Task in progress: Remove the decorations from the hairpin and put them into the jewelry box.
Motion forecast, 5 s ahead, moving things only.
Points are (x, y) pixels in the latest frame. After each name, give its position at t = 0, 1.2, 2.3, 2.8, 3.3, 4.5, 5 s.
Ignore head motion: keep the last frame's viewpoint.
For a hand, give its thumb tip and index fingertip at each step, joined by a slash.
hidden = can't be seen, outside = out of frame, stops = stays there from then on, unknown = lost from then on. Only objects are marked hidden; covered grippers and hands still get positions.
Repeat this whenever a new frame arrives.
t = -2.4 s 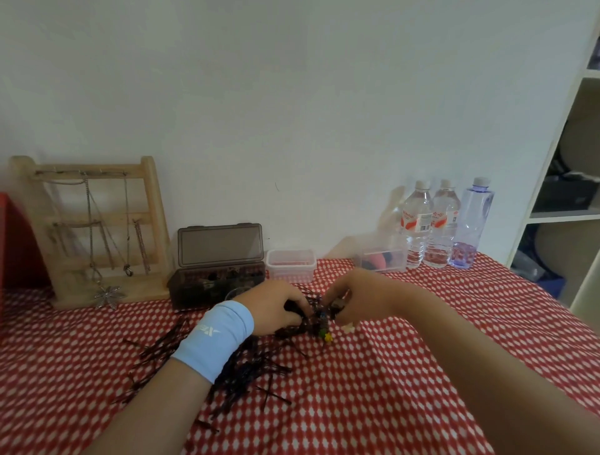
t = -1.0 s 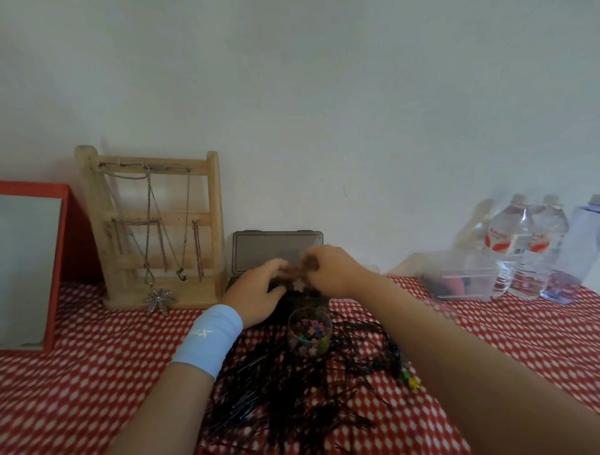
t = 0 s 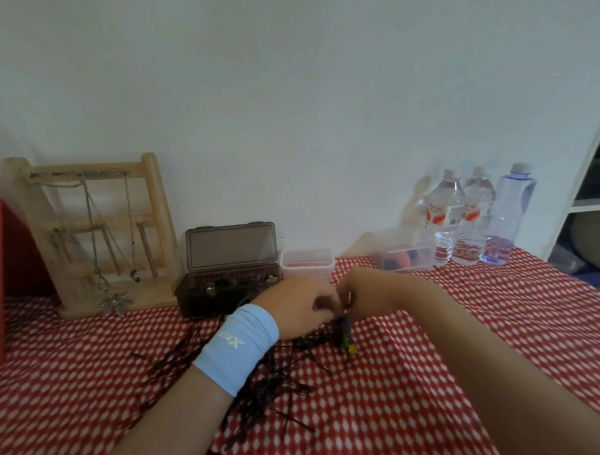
small green clip: (347, 342) (347, 342) (347, 342) (347, 342) (347, 342) (312, 300) (304, 295)
left hand: (332, 311)/(343, 312) (330, 314)/(335, 303) (255, 298)/(256, 291) (258, 277)/(256, 281) (252, 266)/(257, 263) (318, 307)/(329, 293) (323, 325)/(334, 322)
right hand: (344, 320)/(333, 317) (348, 333)/(334, 325) (256, 287)/(260, 287) (258, 291)/(254, 277) (284, 262)/(275, 258) (352, 314)/(339, 309) (348, 319)/(340, 319)

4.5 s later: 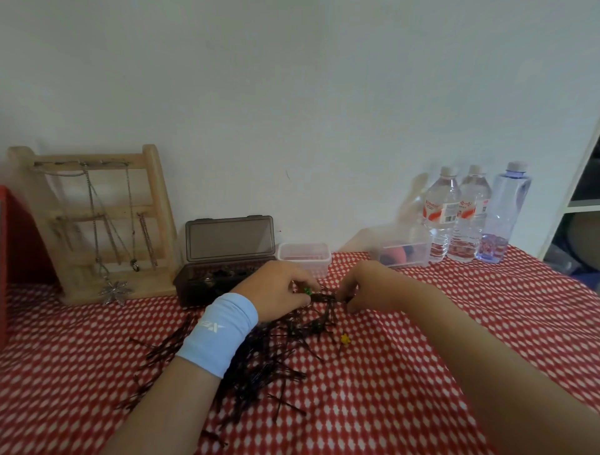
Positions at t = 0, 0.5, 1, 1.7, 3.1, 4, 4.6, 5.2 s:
dark translucent jewelry box: (227, 268) (227, 268) (227, 268) (227, 268) (227, 268) (227, 268) (232, 254) (234, 260)
yellow star clip: (345, 339) (345, 339) (335, 332) (117, 319) stops
small green clip: (307, 291) (299, 286) (291, 282) hidden hidden hidden hidden hidden
left hand: (313, 297)/(324, 284) (317, 315)/(329, 313) (297, 288)/(305, 284) (248, 283)/(256, 268) (182, 306)/(188, 292) (235, 298)/(240, 288) (232, 265)/(241, 260) (235, 270)/(244, 264)
right hand: (346, 306)/(334, 301) (342, 311)/(335, 310) (335, 325)/(328, 323) (273, 274)/(267, 273) (227, 309)/(220, 298) (285, 293)/(258, 301) (285, 287)/(281, 290) (297, 275)/(275, 280)

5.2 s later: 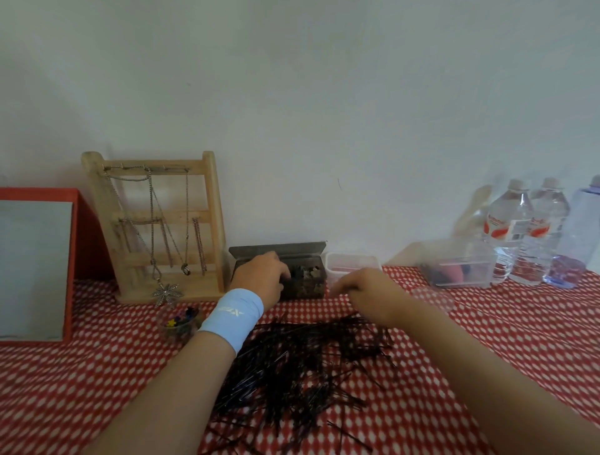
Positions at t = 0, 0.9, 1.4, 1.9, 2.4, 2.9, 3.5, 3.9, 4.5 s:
pile of black hairpins: (284, 371) (271, 370) (298, 383) (290, 373) stops
small dark clip: hidden hidden (361, 326) (331, 309) (299, 274) hidden hidden hidden hidden
small dark clip: hidden hidden hidden hidden hidden hidden hidden (327, 339) (313, 276)
left hand: (284, 280)/(292, 274) (381, 343)/(368, 304) (358, 361)/(352, 330) (319, 293)/(326, 295) (291, 284)/(296, 279) (314, 280)/(317, 267) (330, 353)/(338, 345) (327, 333)/(329, 334) (300, 266)/(308, 271)
right hand: (350, 291)/(327, 294) (419, 327)/(392, 315) (368, 337)/(349, 303) (340, 323)/(327, 297) (303, 272)/(302, 267) (347, 270)/(348, 259) (337, 299)/(333, 299) (329, 343)/(317, 323) (318, 279)/(310, 270)

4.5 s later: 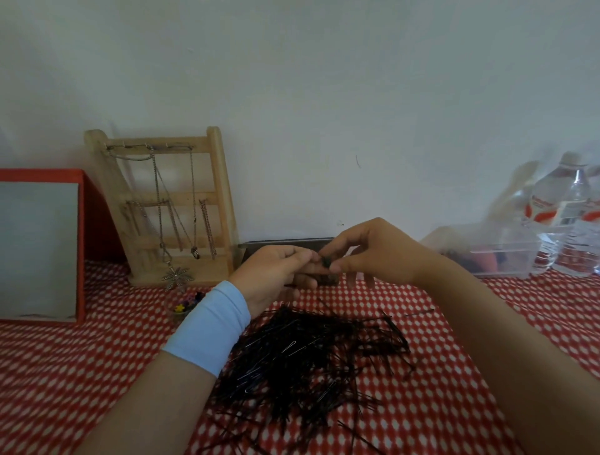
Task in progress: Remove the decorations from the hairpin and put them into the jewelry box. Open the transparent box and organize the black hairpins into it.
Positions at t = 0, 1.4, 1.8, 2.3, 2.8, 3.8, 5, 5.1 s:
clear rectangular box with hinged lid: (372, 265) (372, 265) (372, 265) (372, 265) (372, 265) (368, 218) (391, 231) (395, 236)
pile of black hairpins: (292, 361) (294, 382) (295, 368) (322, 361) (331, 364) (331, 346) stops
left hand: (311, 252)/(321, 258) (189, 340)/(218, 329) (233, 333)/(243, 310) (309, 335)/(303, 291) (350, 365)/(350, 306) (359, 214)/(345, 189) (388, 243)/(380, 219) (393, 253)/(380, 231)
right hand: (331, 267)/(322, 256) (240, 365)/(241, 324) (248, 417)/(252, 338) (340, 309)/(332, 284) (363, 328)/(347, 286) (382, 220)/(380, 203) (393, 217)/(391, 216) (391, 215)/(386, 224)

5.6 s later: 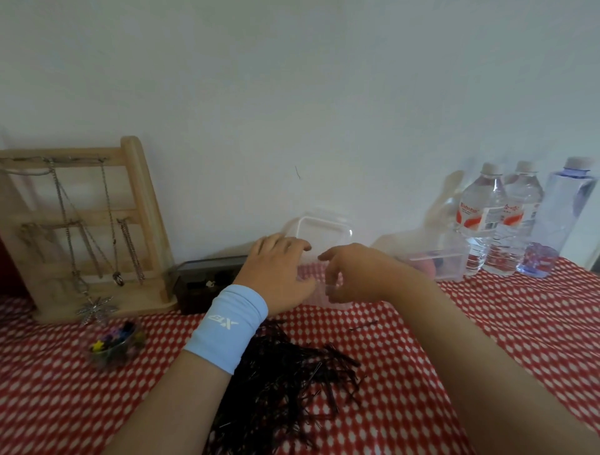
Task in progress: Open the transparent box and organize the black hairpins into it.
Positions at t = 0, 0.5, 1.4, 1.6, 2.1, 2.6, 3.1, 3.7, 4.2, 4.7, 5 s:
clear rectangular box with hinged lid: (322, 272) (323, 283) (302, 306) stops
pile of black hairpins: (270, 380) (270, 380) (263, 396) (259, 397) (257, 392) (256, 406) (256, 399) (250, 395) (241, 391) (241, 385) (241, 385)
small bundle of black hairpins: hidden hidden hidden hidden hidden hidden (308, 362) (307, 355) (311, 347) (314, 315) (293, 304)
left hand: (313, 274)/(313, 244) (317, 282)/(320, 266) (300, 366)/(297, 317) (293, 354)/(294, 315) (303, 370)/(293, 318) (303, 410)/(299, 321) (293, 391)/(295, 339) (296, 371)/(295, 337) (280, 362)/(278, 333) (271, 331)/(276, 303) (273, 304)/(278, 296)
right hand: (326, 297)/(326, 293) (338, 287)/(315, 270) (347, 336)/(324, 330) (336, 329)/(310, 323) (324, 371)/(306, 351) (298, 445)/(297, 358) (313, 380)/(306, 353) (313, 357)/(302, 342) (321, 344)/(309, 325) (313, 325)/(307, 332) (283, 300)/(287, 310)

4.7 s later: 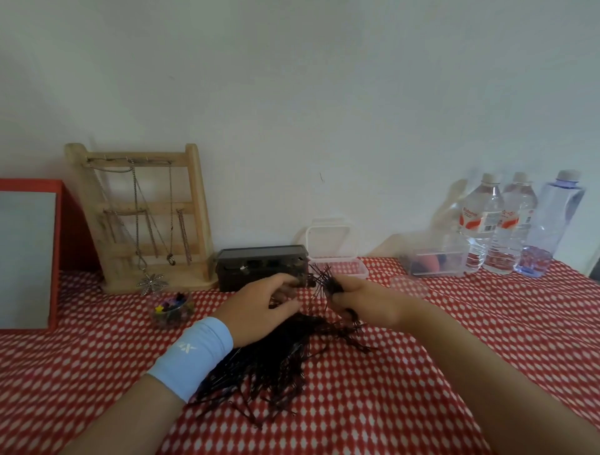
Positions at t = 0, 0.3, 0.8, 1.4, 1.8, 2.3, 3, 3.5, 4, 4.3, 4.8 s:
small bundle of black hairpins: (335, 291) (318, 278) (304, 256) (310, 256) (308, 253) (309, 255) (329, 238) (344, 219) (350, 224) (333, 258) (343, 286)
left hand: (300, 301)/(303, 281) (302, 279)/(306, 273) (263, 236)/(269, 251) (303, 245)/(313, 232) (298, 226)/(313, 222) (305, 224)/(319, 218) (297, 215)/(312, 220) (314, 221)/(339, 247) (312, 230)/(319, 242) (302, 227)/(312, 220) (336, 273)/(320, 279)
right hand: (333, 299)/(329, 303) (311, 276)/(314, 284) (289, 250)/(286, 264) (305, 239)/(301, 261) (299, 246)/(295, 256) (299, 249)/(293, 257) (319, 222)/(318, 225) (338, 210)/(331, 208) (342, 216)/(337, 217) (328, 264)/(320, 260) (341, 270)/(333, 272)

